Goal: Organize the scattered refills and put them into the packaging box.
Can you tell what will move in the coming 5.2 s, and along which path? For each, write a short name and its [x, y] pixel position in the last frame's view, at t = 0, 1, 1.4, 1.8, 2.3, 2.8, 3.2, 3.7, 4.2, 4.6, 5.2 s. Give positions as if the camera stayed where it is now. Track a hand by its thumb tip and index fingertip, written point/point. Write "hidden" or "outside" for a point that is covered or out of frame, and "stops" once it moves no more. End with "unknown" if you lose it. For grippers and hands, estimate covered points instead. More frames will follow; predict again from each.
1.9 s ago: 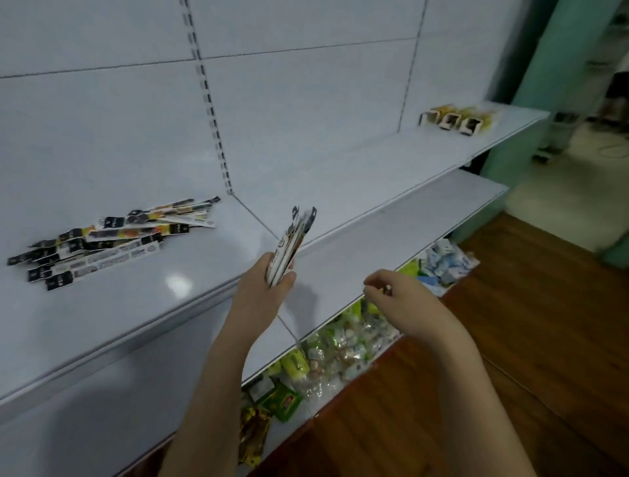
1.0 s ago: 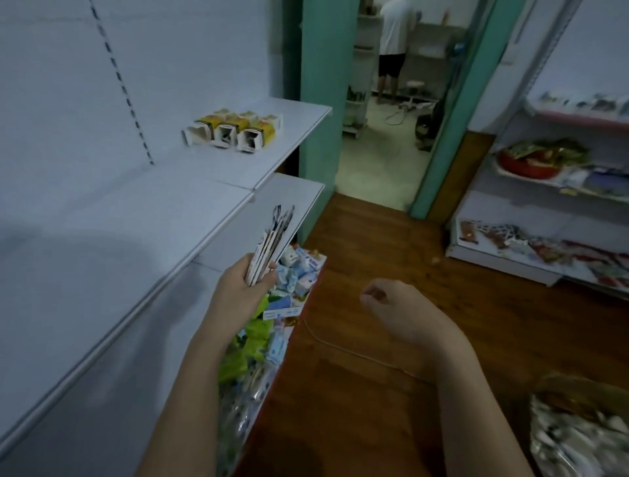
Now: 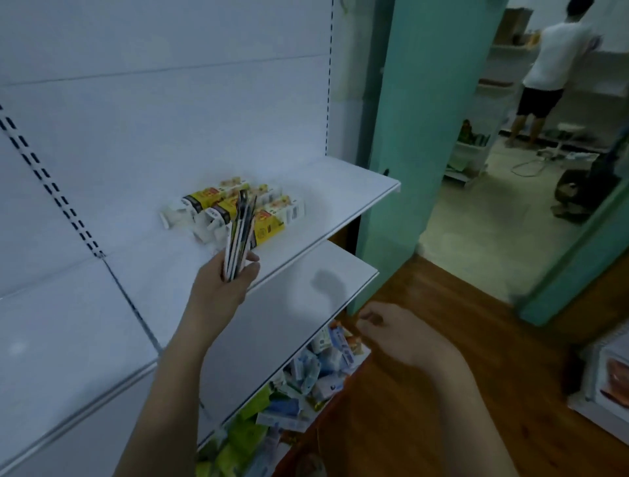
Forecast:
bunch of pen refill packets: [239, 237] [181, 180] [187, 192] [149, 218] [128, 148] [155, 132] [168, 133] [191, 139] [209, 151] hidden hidden
yellow and white refill box: [228, 211] [228, 211] [228, 211] [242, 209] [212, 180] [218, 186] [218, 186] [223, 183] [227, 178] [229, 177] [244, 196]
left hand: [253, 262]/[254, 263] [189, 156]/[210, 174] [168, 166]/[172, 172] [134, 199]/[158, 202] [133, 127]/[132, 132] [165, 116]/[169, 121] [197, 134]/[182, 145] [216, 145]/[202, 140] [213, 147]/[213, 138] [229, 155]/[205, 129] [218, 218]/[199, 209]
right hand: [359, 317]/[355, 323] [220, 184]/[213, 189] [222, 195]/[215, 198] [225, 204]/[210, 191] [215, 177]/[204, 146] [221, 185]/[209, 154] [219, 184]/[206, 155] [218, 180]/[203, 154] [220, 179]/[206, 152] [225, 184]/[208, 155] [236, 212]/[214, 197]

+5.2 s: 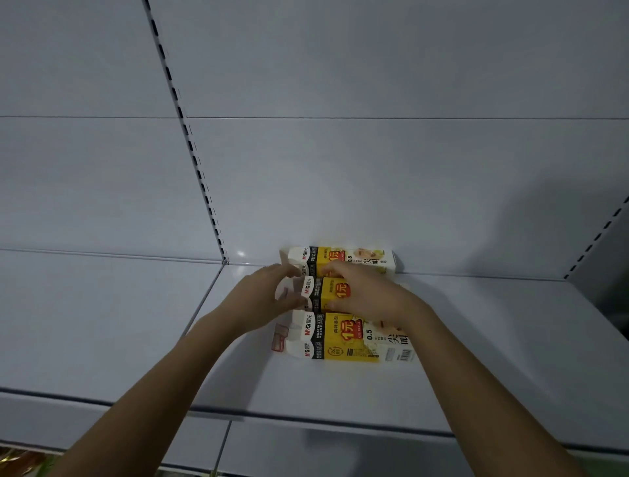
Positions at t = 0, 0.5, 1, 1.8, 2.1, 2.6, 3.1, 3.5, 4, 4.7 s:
yellow and white refill box: [346, 293] [367, 302] [342, 323] hidden hidden hidden hidden hidden hidden hidden
left hand: [305, 298]/[300, 275] [297, 309]/[283, 292] [85, 460]/[81, 439] outside outside outside outside outside outside outside
right hand: [325, 306]/[318, 272] [320, 307]/[305, 295] [165, 420]/[159, 423] outside outside outside outside outside outside outside

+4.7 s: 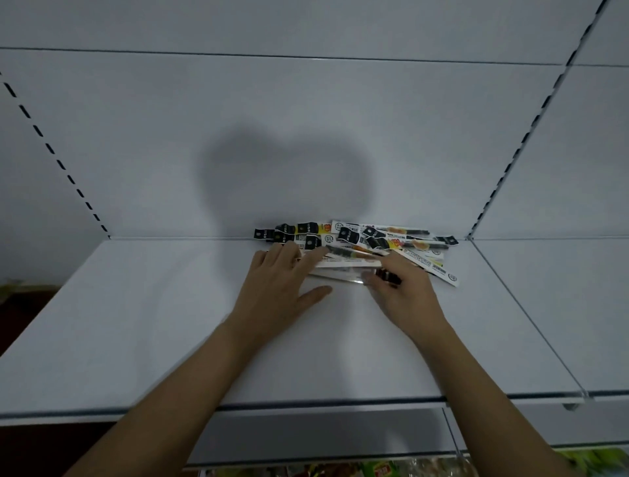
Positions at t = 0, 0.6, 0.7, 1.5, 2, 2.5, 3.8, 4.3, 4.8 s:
bunch of pen refill packets: hidden [290, 286] [296, 290] [302, 288] [302, 291] [304, 291] [315, 300] [364, 348] outside
left hand: [324, 281]/[316, 250] [298, 290]/[288, 288] [298, 297]/[292, 292] [300, 284]/[309, 264] [291, 297]/[312, 270] [305, 286]/[317, 270] [334, 300]/[325, 285] [383, 351]/[377, 328] outside
right hand: [364, 275]/[360, 271] [363, 283]/[362, 275] [365, 284]/[362, 278] [384, 266]/[377, 263] [384, 268]/[376, 262] [381, 273]/[370, 269] [340, 294]/[336, 278] [496, 403]/[483, 388] outside

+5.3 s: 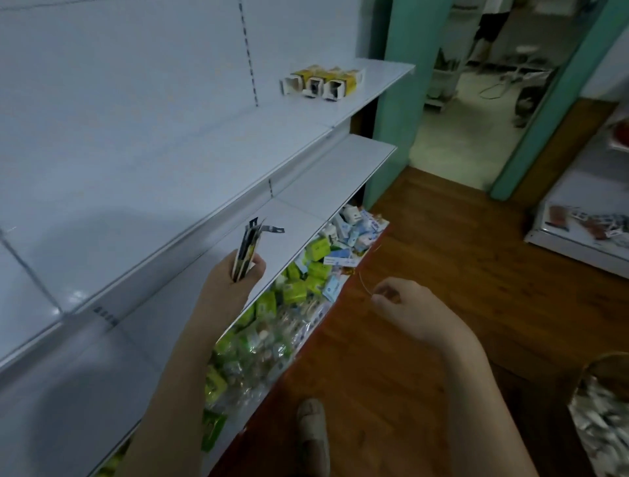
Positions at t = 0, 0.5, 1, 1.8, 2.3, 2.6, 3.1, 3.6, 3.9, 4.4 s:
yellow and white refill box: [320, 83] [320, 83] [320, 83] [320, 83] [322, 80] [325, 59] [325, 58] [322, 61] stops
bunch of pen refill packets: [247, 252] [359, 141] [382, 92] [310, 49] [314, 50] [319, 18] [314, 20] [318, 29] [318, 38] [318, 49]
left hand: [260, 262]/[258, 270] [369, 150]/[369, 155] [387, 89]/[391, 91] [308, 38]/[314, 52] [310, 39]/[314, 47] [319, 10]/[319, 12] [317, 13]/[317, 20] [319, 18]/[319, 34] [321, 39]/[318, 35] [320, 50]/[315, 44]
right hand: [372, 292]/[371, 290] [424, 181]/[422, 183] [437, 117]/[434, 122] [342, 57]/[337, 57] [331, 75]/[316, 65] [335, 56]/[329, 38] [334, 55]/[328, 36] [331, 58]/[323, 41] [331, 60]/[323, 43] [329, 64]/[320, 48]

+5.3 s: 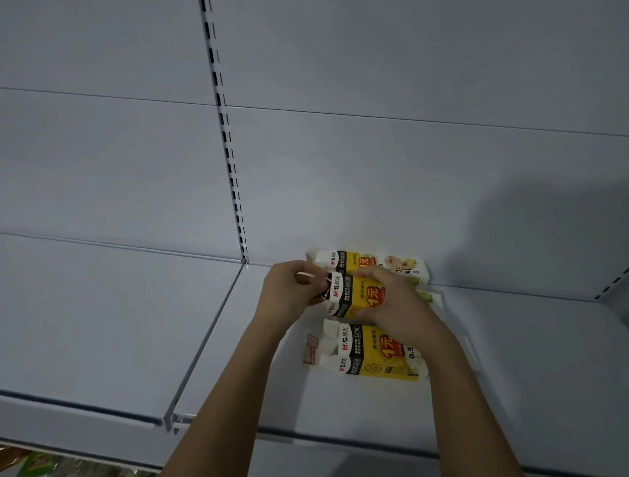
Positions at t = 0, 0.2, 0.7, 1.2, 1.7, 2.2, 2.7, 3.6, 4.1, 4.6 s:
yellow and white refill box: [371, 298] [378, 303] [385, 302] [385, 302] hidden hidden hidden hidden hidden hidden
left hand: [323, 285]/[323, 280] [329, 293]/[335, 296] [292, 333]/[285, 315] outside outside outside outside outside outside outside
right hand: [352, 311]/[349, 273] [358, 317]/[352, 279] [344, 314]/[329, 300] [130, 472]/outside outside outside outside outside outside outside

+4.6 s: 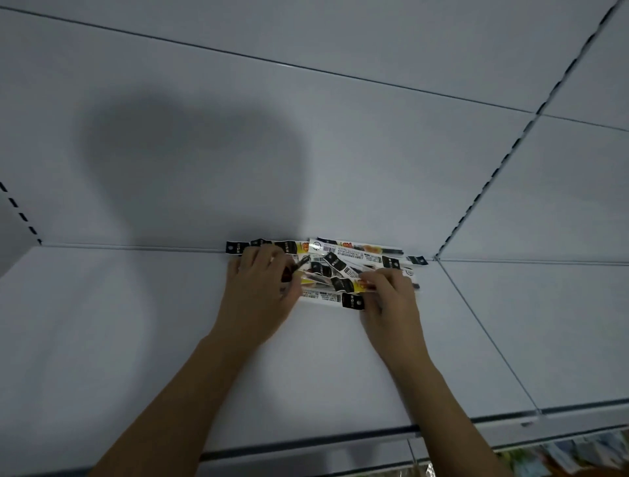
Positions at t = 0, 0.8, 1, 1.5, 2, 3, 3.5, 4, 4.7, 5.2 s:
bunch of pen refill packets: hidden hidden [355, 303] [359, 304] [290, 324] [267, 309] [271, 307] [276, 319] [288, 322] [290, 329]
left hand: [296, 274]/[288, 269] [361, 301]/[364, 289] [332, 303]/[347, 295] [355, 296]/[360, 292] [296, 317]/[306, 305] [251, 307]/[272, 289] [255, 321]/[265, 301] [273, 316]/[283, 301] [300, 317]/[302, 307] [308, 329]/[305, 321]
right hand: [372, 297]/[362, 275] [414, 305]/[413, 288] [426, 305]/[425, 283] [433, 304]/[422, 289] [341, 303]/[336, 289] [337, 314]/[350, 282] [322, 311]/[321, 296] [342, 316]/[339, 282] [377, 300]/[367, 285] [349, 328]/[337, 309]

